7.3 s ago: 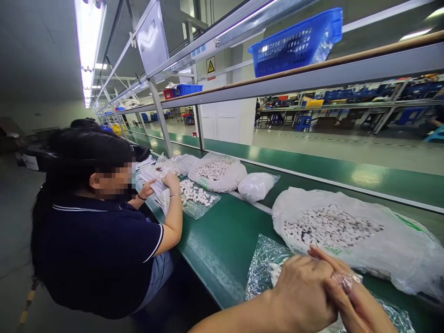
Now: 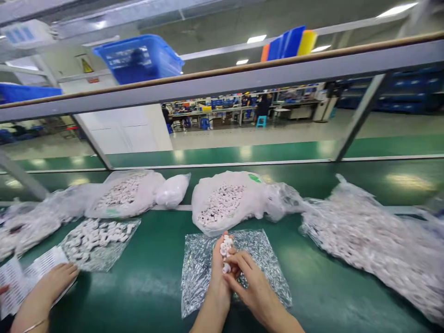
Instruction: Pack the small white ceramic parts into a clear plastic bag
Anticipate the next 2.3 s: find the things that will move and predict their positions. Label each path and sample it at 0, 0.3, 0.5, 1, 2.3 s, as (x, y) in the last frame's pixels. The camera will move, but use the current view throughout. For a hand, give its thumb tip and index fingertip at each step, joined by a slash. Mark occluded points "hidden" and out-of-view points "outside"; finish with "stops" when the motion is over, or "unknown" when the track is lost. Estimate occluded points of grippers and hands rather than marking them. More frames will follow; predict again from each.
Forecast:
handful of small white ceramic parts: (226, 250) (223, 251) (217, 253) (218, 259) (223, 272)
left hand: (226, 235)/(233, 244) (221, 236)/(228, 237) (216, 235)/(219, 237) (219, 245)/(221, 243) (226, 254)/(231, 259)
right hand: (229, 274)/(224, 266) (225, 262)/(220, 265) (232, 249)/(226, 255) (234, 248)/(232, 248) (230, 263)/(226, 261)

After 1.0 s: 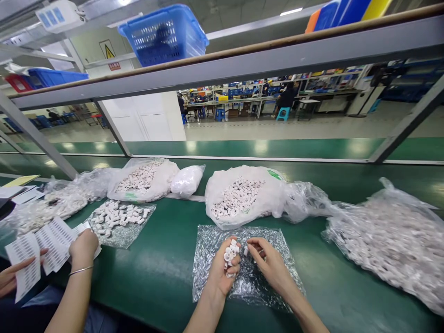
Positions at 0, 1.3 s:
handful of small white ceramic parts: (231, 253) (236, 266)
small white ceramic part: (246, 250) (244, 259)
left hand: (233, 240)/(235, 238) (240, 249)/(245, 255)
right hand: (250, 245)/(247, 245) (245, 259)/(241, 256)

